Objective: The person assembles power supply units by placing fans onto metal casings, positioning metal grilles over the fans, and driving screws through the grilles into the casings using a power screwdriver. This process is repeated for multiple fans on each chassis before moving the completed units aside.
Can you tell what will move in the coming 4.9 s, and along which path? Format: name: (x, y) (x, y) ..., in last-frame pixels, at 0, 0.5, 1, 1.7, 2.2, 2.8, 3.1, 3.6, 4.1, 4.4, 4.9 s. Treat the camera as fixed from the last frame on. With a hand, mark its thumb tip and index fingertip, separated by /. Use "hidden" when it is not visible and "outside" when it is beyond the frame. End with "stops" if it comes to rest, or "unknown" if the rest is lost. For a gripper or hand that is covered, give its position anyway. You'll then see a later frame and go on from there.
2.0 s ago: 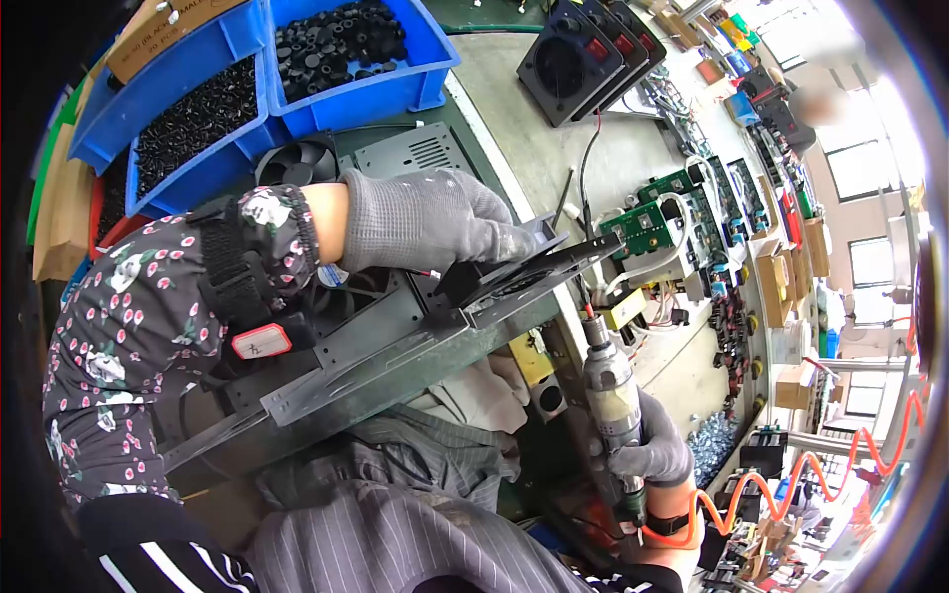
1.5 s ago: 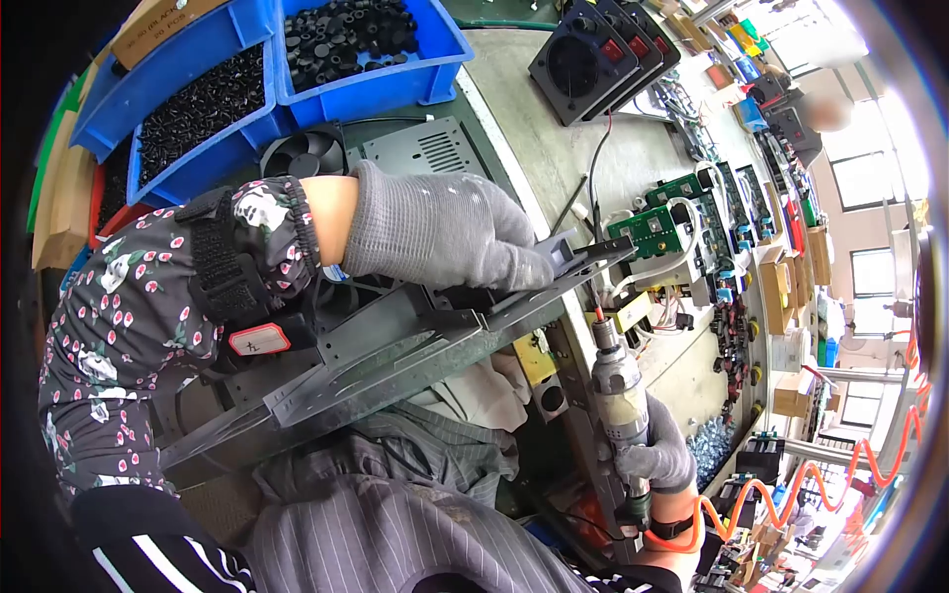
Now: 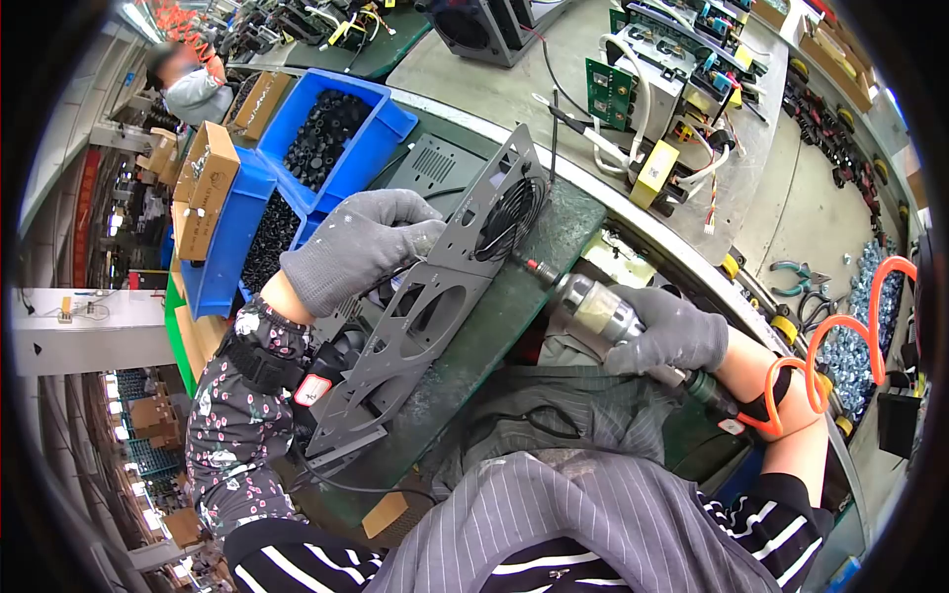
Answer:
pneumatic screwdriver: (611, 319) (601, 329) (594, 337) (587, 397) (587, 404) (598, 372) (596, 359) (591, 348) (586, 349) (581, 347) (585, 357)
gray metal casing: (477, 208) (469, 200) (469, 200) (469, 200) (469, 200) (469, 200) (469, 200) (472, 193) (474, 187) (473, 187) (466, 196)
left hand: (442, 230)/(436, 236) (307, 171)/(327, 163) (459, 360)/(487, 351) (459, 315)/(486, 302) (464, 324)/(488, 319) (471, 390)/(493, 382) (457, 237)/(429, 217) (456, 235)/(412, 241) (450, 252)/(442, 230) (449, 231)/(419, 239) (412, 318)/(395, 299)
right hand: (612, 366)/(593, 319) (597, 375)/(583, 328) (593, 383)/(583, 334) (595, 458)/(572, 391) (596, 466)/(572, 401) (602, 439)/(575, 371) (600, 429)/(578, 353) (596, 409)/(577, 345) (588, 409)/(567, 342) (583, 407)/(559, 343) (595, 424)/(562, 358)

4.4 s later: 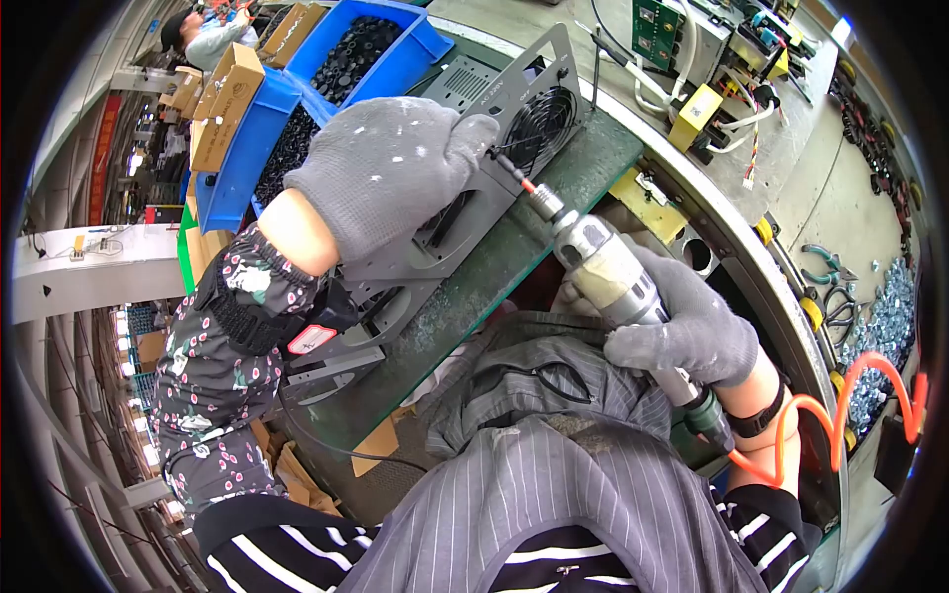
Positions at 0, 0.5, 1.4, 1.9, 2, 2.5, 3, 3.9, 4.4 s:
pneumatic screwdriver: (614, 283) (619, 292) (599, 317) (619, 347) (620, 352) (614, 357) (620, 333) (603, 272) (610, 321)
gray metal casing: (507, 101) (499, 110) (499, 110) (499, 110) (499, 110) (499, 110) (499, 110) (524, 91) (496, 112)
left hand: (477, 131)/(442, 143) (421, 176)/(403, 167) (485, 275)/(501, 258) (482, 235)/(513, 234) (484, 235)/(517, 232) (481, 238)/(518, 237) (500, 250)/(533, 274) (506, 110)/(432, 140) (461, 451)/(472, 433)
right hand: (610, 352)/(588, 277) (625, 372)/(590, 294) (593, 367)/(580, 292) (622, 422)/(599, 336) (620, 420)/(598, 338) (618, 428)/(592, 347) (616, 404)/(600, 336) (596, 314)/(577, 270) (602, 372)/(595, 313)

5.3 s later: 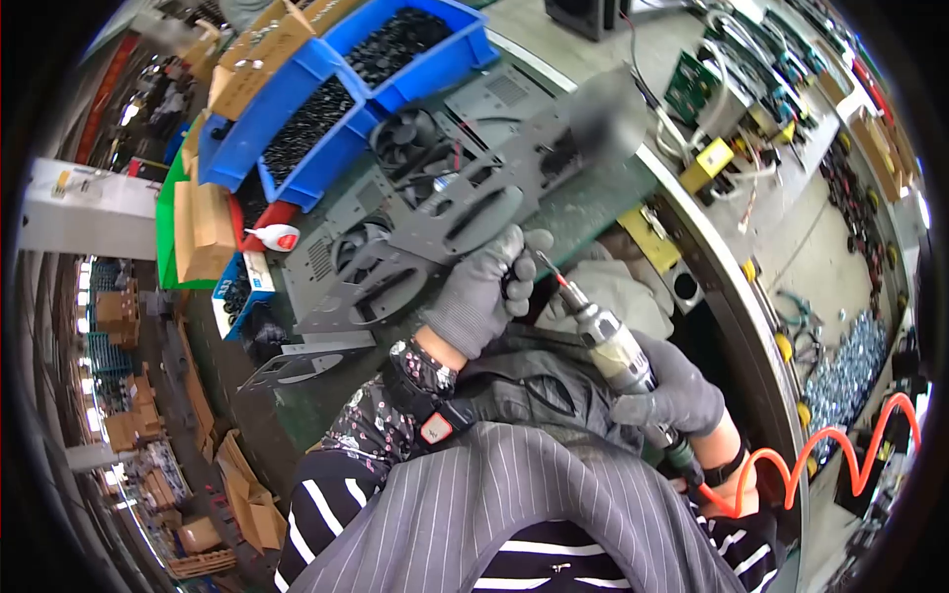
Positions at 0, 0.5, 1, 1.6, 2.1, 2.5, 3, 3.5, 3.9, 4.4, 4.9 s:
pneumatic screwdriver: (618, 357) (630, 356) (667, 298) (679, 248) (675, 254) (624, 326) (608, 361) (547, 395) (530, 399) (520, 409) (534, 412)
gray metal casing: (541, 133) (541, 133) (541, 133) (562, 112) (566, 102) (546, 122) stops
left hand: (510, 229)/(544, 243) (540, 236)/(565, 249) (576, 329)/(559, 314) (576, 147)/(539, 133) (583, 106)/(543, 74) (501, 329)/(522, 315) (457, 311)/(492, 296) (423, 323)/(455, 315) (415, 309)/(448, 298) (417, 315)/(455, 321) (425, 319)/(459, 330)
right hand: (614, 418)/(601, 353) (630, 409)/(608, 352) (661, 345)/(649, 294) (674, 277)/(657, 247) (671, 292)/(650, 254) (616, 365)/(604, 307) (600, 413)/(593, 340) (537, 448)/(538, 373) (520, 458)/(523, 385) (512, 474)/(514, 395) (534, 469)/(521, 409)

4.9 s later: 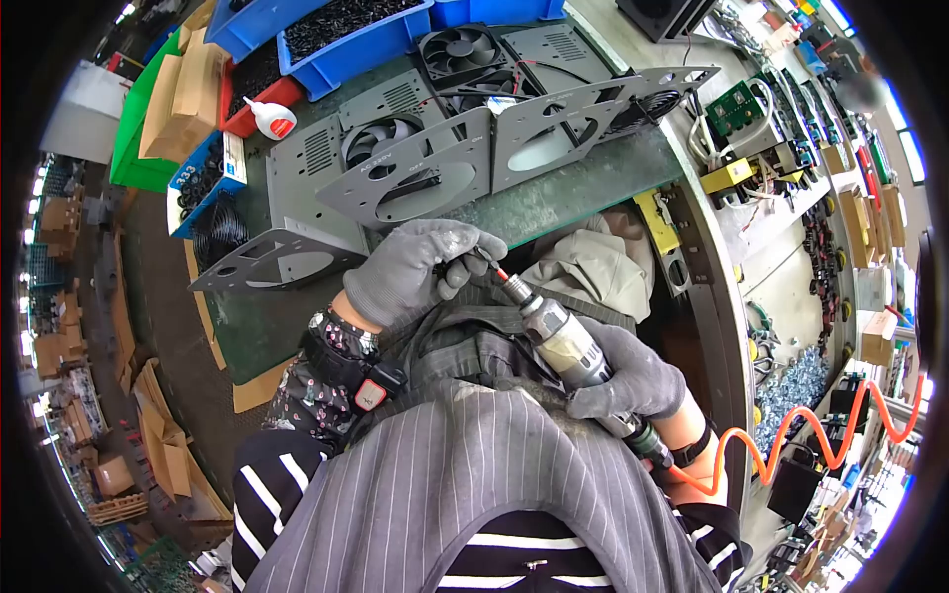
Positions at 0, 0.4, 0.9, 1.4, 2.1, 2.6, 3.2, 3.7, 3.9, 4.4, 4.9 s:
pneumatic screwdriver: (571, 351) (571, 347) (600, 307) (583, 302) (575, 321) (599, 341) (623, 330) (642, 321) (640, 316) (685, 256) (674, 248)
gray metal casing: (297, 237) (297, 237) (293, 233) (291, 219) (300, 215) stops
round wire fan grille: hidden hidden (220, 240) (220, 240) (220, 240) (418, 267) (509, 269) (505, 213) (519, 225) (568, 159) (562, 147)
left hand: (466, 228)/(494, 252) (465, 220)/(498, 245) (304, 318)/(290, 326) (296, 297)/(289, 269) (150, 270)/(143, 263) (371, 282)/(357, 308) (496, 286)/(464, 287) (494, 225)/(464, 240) (509, 238)/(475, 243) (539, 201)/(530, 175) (465, 54)/(445, 75)
right hand: (576, 412)/(547, 350) (583, 409)/(542, 340) (605, 351)/(580, 298) (592, 350)/(568, 298) (580, 369)/(560, 315) (605, 406)/(574, 328) (632, 393)/(594, 315) (653, 385)/(611, 304) (651, 376)/(610, 303) (695, 308)/(655, 244) (688, 299)/(649, 245)

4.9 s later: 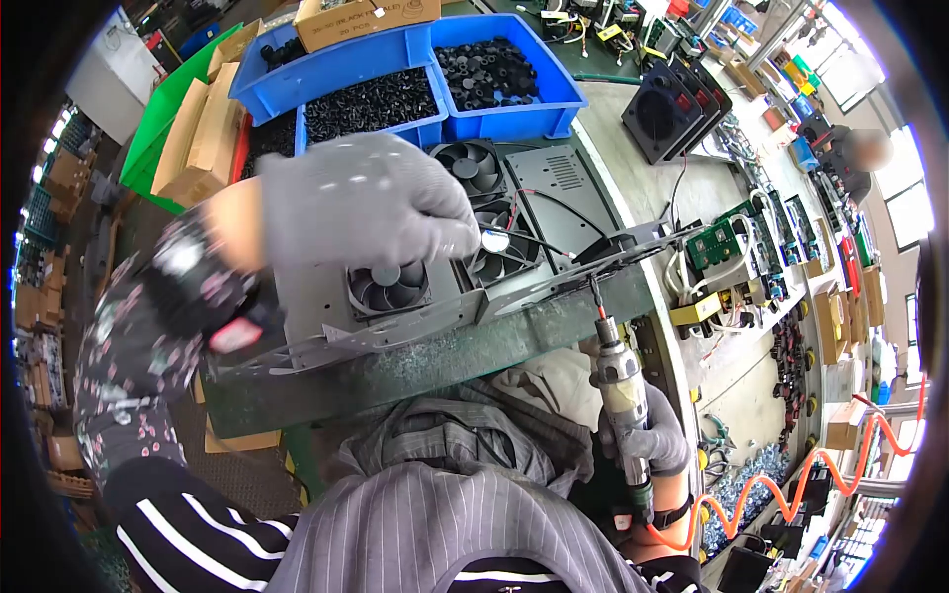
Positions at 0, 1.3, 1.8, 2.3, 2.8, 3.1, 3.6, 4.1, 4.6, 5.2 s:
pneumatic screwdriver: (624, 397) (621, 398) (622, 399) (624, 399) (623, 400) (624, 402) (606, 400) (569, 410) (559, 425) (538, 426)
black cooling fan: (497, 246) (510, 213) (507, 210) (512, 276) (506, 281) (511, 290) (528, 280) hidden hidden hidden
left hand: (464, 242)/(445, 247) (520, 275)/(504, 264) (495, 272)/(489, 270) (556, 255)/(541, 262) (555, 264)/(549, 274) (552, 270)/(537, 280) (538, 250)/(519, 243) (544, 318)/(498, 286) (541, 407)/(535, 397) (461, 358)/(475, 374)
right hand: (625, 447)/(605, 387) (620, 456)/(598, 393) (619, 458)/(599, 393) (625, 455)/(600, 392) (631, 454)/(597, 395) (625, 450)/(598, 394) (607, 431)/(589, 380) (560, 450)/(550, 408) (553, 463)/(542, 426) (534, 460)/(529, 412)

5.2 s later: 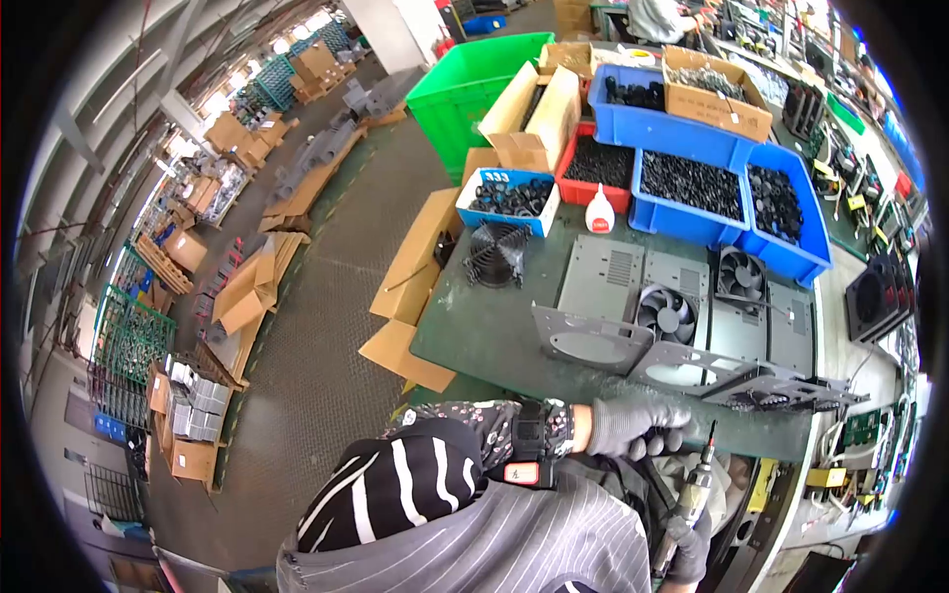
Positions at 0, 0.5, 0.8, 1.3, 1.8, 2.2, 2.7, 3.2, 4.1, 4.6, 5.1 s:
pneumatic screwdriver: (691, 501) (691, 520) (687, 524) (693, 530) (716, 519) (711, 503) (710, 502) (730, 501) (682, 501) (677, 514) (680, 520)
left hand: (687, 414)/(684, 432) (702, 392)/(710, 415) (709, 399)/(713, 423) (714, 423)/(715, 434) (790, 414)/(787, 372) (781, 390)/(751, 363) (779, 383)/(763, 359) (780, 387)/(745, 360) (691, 427)/(694, 441) (690, 392)/(689, 416) (708, 396)/(703, 421)
right hand: (677, 523)/(685, 489) (680, 556)/(681, 501) (665, 561)/(670, 509) (677, 567)/(672, 524) (695, 556)/(703, 504) (689, 539)/(696, 492) (686, 538)/(697, 489) (717, 533)/(711, 485) (655, 521)/(680, 484) (656, 542)/(666, 503) (658, 556)/(665, 505)

